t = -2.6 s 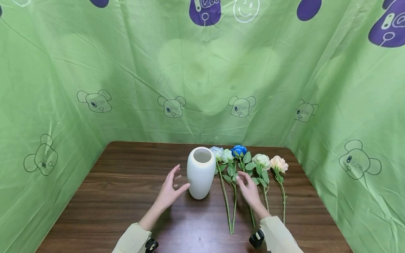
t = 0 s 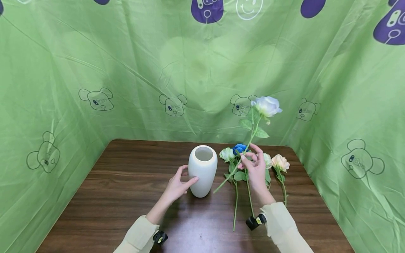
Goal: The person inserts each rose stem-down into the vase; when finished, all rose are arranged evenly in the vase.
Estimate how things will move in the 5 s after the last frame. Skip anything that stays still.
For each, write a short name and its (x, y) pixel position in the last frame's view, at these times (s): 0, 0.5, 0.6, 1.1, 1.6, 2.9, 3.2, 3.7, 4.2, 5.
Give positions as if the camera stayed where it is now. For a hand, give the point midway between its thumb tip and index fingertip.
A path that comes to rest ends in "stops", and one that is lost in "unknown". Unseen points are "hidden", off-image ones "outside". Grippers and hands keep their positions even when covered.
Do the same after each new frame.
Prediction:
pale blue rose: (251, 139) (265, 118) (264, 112) (228, 112) (202, 126) (199, 148) stops
right hand: (246, 151) (255, 127) (253, 123) (223, 131) (206, 144) (216, 148) (225, 155) (236, 167) (237, 178) (234, 181)

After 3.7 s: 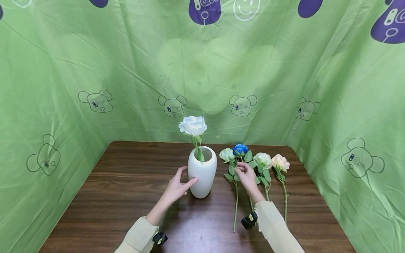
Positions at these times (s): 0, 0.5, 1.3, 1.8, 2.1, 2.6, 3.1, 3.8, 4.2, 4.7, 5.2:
pale green rose: (235, 182) (235, 182) (232, 181) (234, 171) (239, 158) (252, 139) (261, 116) (237, 116) (213, 125) (210, 140) (208, 141)
right hand: (236, 167) (236, 179) (234, 182) (235, 172) (240, 163) (253, 143) (260, 121) (228, 130) (213, 144) (209, 152) (210, 144)

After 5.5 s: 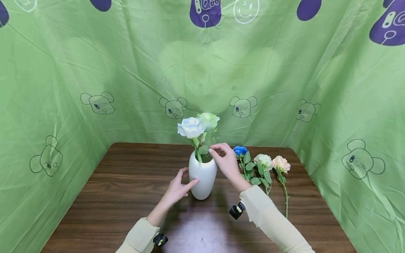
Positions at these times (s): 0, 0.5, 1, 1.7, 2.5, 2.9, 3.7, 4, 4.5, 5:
deep blue rose: (246, 176) (246, 176) (246, 176) (246, 176) (244, 178) (241, 178) (237, 159) (239, 148) (254, 124) (260, 106)
right hand: (209, 149) (224, 147) (238, 161) (248, 181) (245, 187) (242, 187) (237, 169) (238, 160) (245, 140) (246, 122)

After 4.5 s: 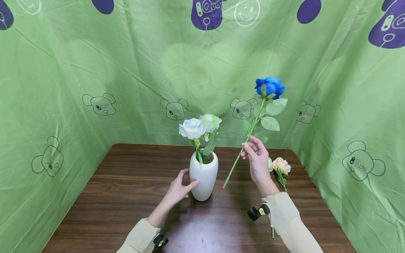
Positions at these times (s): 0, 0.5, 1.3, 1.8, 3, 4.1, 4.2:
deep blue rose: (254, 125) (261, 107) (213, 123) (207, 132) (205, 142) (210, 148) (210, 148)
right hand: (246, 141) (247, 123) (211, 141) (208, 149) (204, 154) (236, 155) (239, 156)

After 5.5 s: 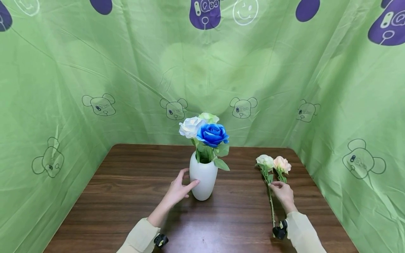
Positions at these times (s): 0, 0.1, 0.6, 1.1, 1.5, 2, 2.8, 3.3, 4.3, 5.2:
cream white rose: (268, 183) (268, 183) (264, 183) (254, 177) (252, 167) (256, 151) (275, 126) (222, 131) (189, 126) (186, 147)
right hand: (272, 186) (271, 187) (266, 187) (255, 180) (252, 171) (258, 157) (263, 134) (219, 146) (199, 144) (192, 152)

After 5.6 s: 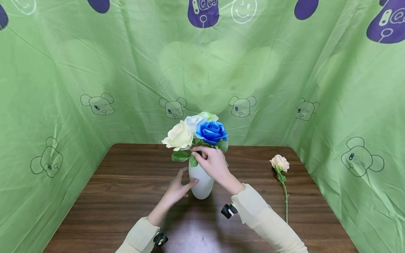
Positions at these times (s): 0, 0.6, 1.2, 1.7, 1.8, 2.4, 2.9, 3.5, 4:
peach rose: (283, 183) (283, 183) (283, 183) (283, 183) (283, 183) (283, 183) (281, 185) (273, 183) (262, 175)
right hand: (191, 152) (205, 153) (247, 157) (266, 169) (269, 171) (287, 183) (284, 187) (274, 184) (263, 177)

